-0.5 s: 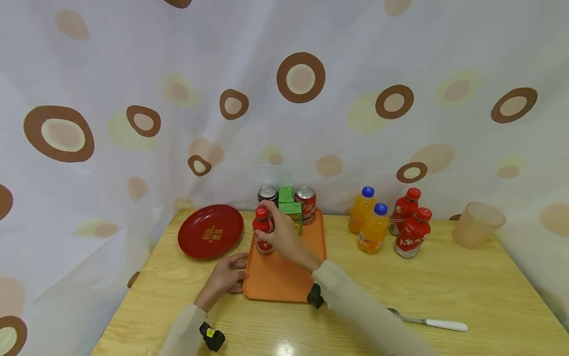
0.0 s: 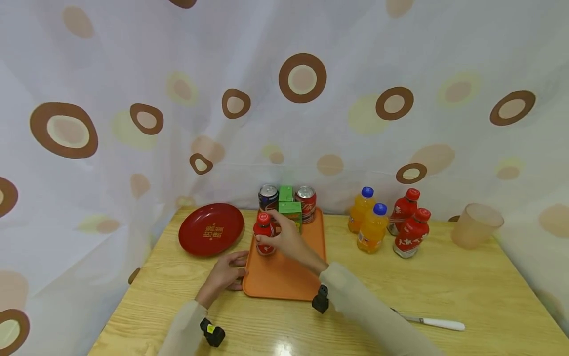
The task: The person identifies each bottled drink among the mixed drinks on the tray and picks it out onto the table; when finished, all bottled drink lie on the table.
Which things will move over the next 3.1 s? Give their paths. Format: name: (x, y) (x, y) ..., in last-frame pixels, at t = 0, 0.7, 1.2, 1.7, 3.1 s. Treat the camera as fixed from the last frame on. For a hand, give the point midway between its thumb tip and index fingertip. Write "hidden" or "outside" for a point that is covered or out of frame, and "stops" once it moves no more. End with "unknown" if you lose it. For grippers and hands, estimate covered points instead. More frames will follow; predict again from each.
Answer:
red drink bottle with red cap: (265, 234) (266, 245) (278, 251) (314, 229) (346, 231)
right hand: (266, 223) (268, 231) (286, 227) (319, 213) (350, 211)

